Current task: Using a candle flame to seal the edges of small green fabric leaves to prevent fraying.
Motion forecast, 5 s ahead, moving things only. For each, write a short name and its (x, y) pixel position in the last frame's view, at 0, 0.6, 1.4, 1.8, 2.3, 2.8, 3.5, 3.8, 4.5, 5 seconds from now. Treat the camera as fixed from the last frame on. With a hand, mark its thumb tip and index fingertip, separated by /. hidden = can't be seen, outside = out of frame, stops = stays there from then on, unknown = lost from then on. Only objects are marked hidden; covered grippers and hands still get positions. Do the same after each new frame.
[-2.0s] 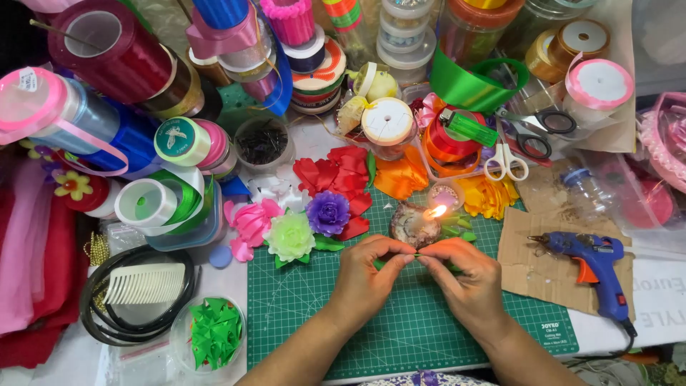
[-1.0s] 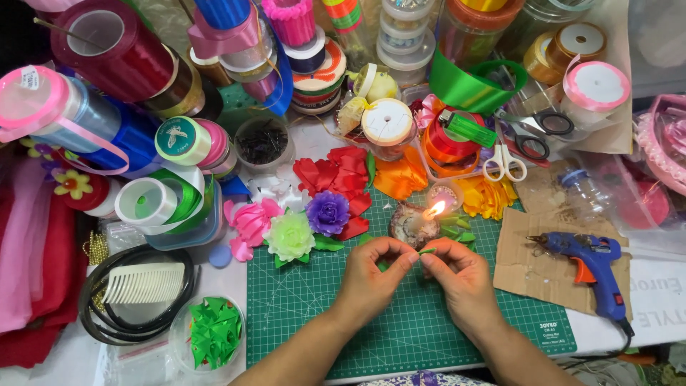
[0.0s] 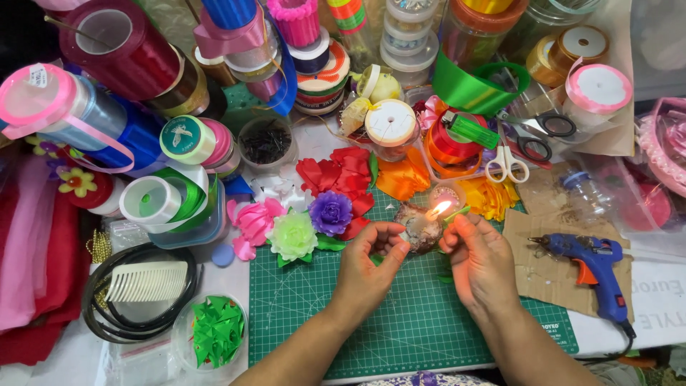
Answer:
small green fabric leaf: (456, 214) (453, 209) (440, 218) (432, 224) (414, 245) (412, 251) (407, 269) (405, 269) (420, 260) (419, 265)
left hand: (406, 244)/(404, 232) (406, 245)/(404, 232) (406, 245)/(404, 232) (406, 245)/(404, 232) (415, 251)/(410, 240) (407, 250)/(409, 248) (401, 240)/(401, 236) (398, 238)/(400, 233) (418, 260)/(417, 258) (412, 261)/(415, 257)
right hand: (457, 219)/(462, 222) (450, 214)/(454, 223) (441, 221)/(443, 231) (435, 229)/(438, 237) (414, 251)/(419, 256) (411, 254)/(415, 256) (427, 265)/(426, 260) (410, 282)/(412, 264) (427, 268)/(428, 258) (430, 274)/(428, 265)

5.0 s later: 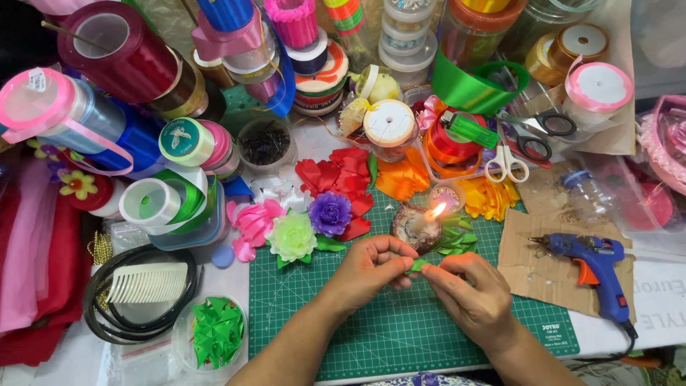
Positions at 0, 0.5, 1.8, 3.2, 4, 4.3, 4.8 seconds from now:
small green fabric leaf: (418, 266) (425, 246) (451, 222) (415, 254) hidden hidden hidden
left hand: (412, 262)/(415, 258) (416, 261)/(419, 247) (406, 249)/(401, 225) (410, 254)/(410, 233) (371, 264)/(367, 238) (366, 262)/(358, 256) (366, 262)/(363, 255)
right hand: (429, 275)/(427, 266) (443, 257)/(434, 244) (453, 228)/(453, 226) (416, 263)/(415, 263) (472, 254)/(466, 242) (464, 253)/(462, 241) (437, 269)/(435, 256)

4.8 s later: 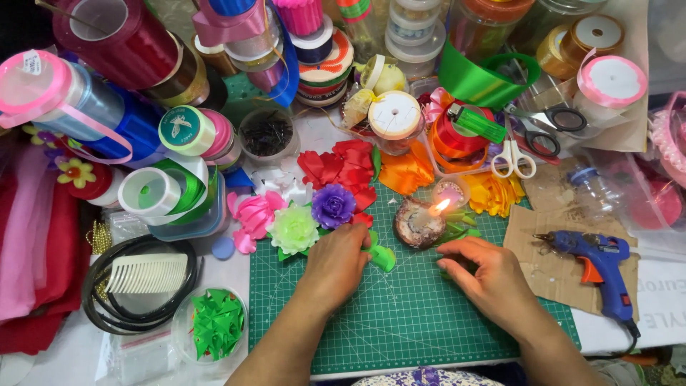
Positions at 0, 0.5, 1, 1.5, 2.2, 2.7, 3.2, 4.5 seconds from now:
small green fabric leaf: (383, 257) (383, 257) (386, 257) (426, 257) (428, 256) (433, 228) (435, 226) (455, 208)
left hand: (368, 256)/(365, 249) (367, 257)/(368, 243) (382, 251)/(379, 250) (424, 279)/(419, 261) (421, 258)/(417, 237) (410, 245)/(406, 224) stops
right hand: (440, 264)/(439, 251) (426, 270)/(424, 261) (427, 266)/(421, 259) (425, 263)/(427, 264) (430, 259)/(428, 262) (438, 231)/(435, 236) (443, 227)/(438, 233) (459, 208)/(458, 214)

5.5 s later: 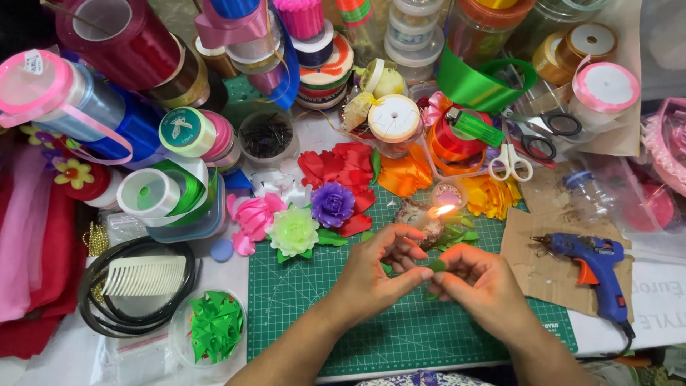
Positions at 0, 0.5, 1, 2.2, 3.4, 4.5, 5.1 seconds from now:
small green fabric leaf: (436, 266) (427, 265) (427, 257) (458, 211) (444, 219) (421, 231) (415, 248)
left hand: (431, 276)/(423, 241) (421, 268)/(426, 244) (421, 259)/(418, 236) (405, 241)/(399, 217) (405, 241)/(399, 217) (409, 243)/(403, 223) (411, 250)/(407, 226)
right hand: (432, 276)/(433, 276) (444, 252)/(437, 247) (437, 258)/(431, 254) (457, 217)/(456, 223) (444, 228)/(443, 235) (425, 240)/(422, 246) (427, 250)/(426, 244)

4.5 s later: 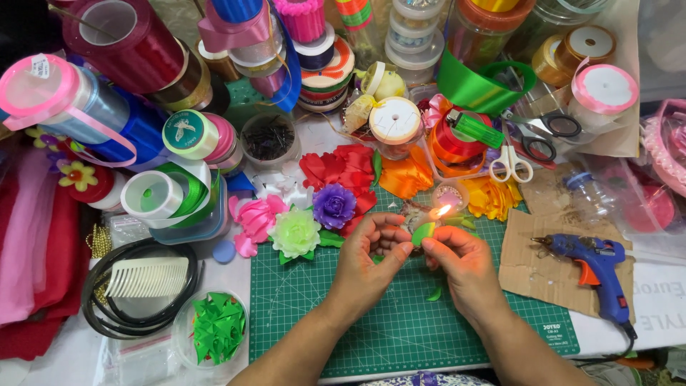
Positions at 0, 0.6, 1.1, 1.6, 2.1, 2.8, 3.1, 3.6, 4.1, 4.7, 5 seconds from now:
small green fabric leaf: (422, 233) (416, 249) (418, 249) (422, 249) (421, 250) (421, 252) (419, 250) (421, 253) (427, 250) (425, 252) (420, 256)
left hand: (410, 245)/(404, 224) (412, 252)/(408, 227) (418, 251)/(409, 228) (419, 254)/(415, 232) (421, 256)/(421, 242) (420, 257)/(418, 248) (416, 251)/(413, 250) (414, 254)/(413, 255) (420, 253)/(419, 255) (421, 254)/(419, 258) (420, 255)/(418, 260)
right hand: (426, 242)/(423, 247) (428, 251)/(427, 245) (429, 257)/(427, 248) (428, 257)/(428, 242) (428, 258)/(428, 247) (426, 257)/(425, 251) (424, 255)/(425, 250) (428, 253)/(428, 257) (427, 256)/(426, 261) (426, 259)/(426, 263) (422, 261)/(420, 264)

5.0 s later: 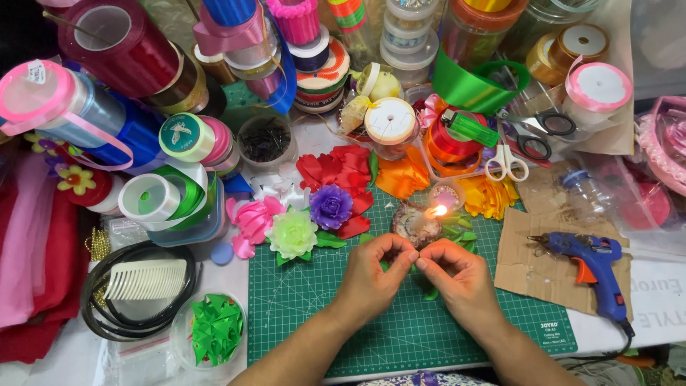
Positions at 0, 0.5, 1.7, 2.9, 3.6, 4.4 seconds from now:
small green fabric leaf: (417, 255) (446, 225) (451, 204) (433, 223) (421, 243) (428, 250)
left hand: (416, 254)/(414, 260) (388, 233)/(389, 235) (392, 230)/(392, 234) (393, 230)/(393, 233) (422, 263)/(414, 245) (424, 258)/(427, 249)
right hand: (419, 261)/(417, 263) (451, 229)/(448, 236) (451, 208)/(449, 215) (439, 220)/(439, 232) (427, 245)/(423, 246) (430, 252)/(431, 228)

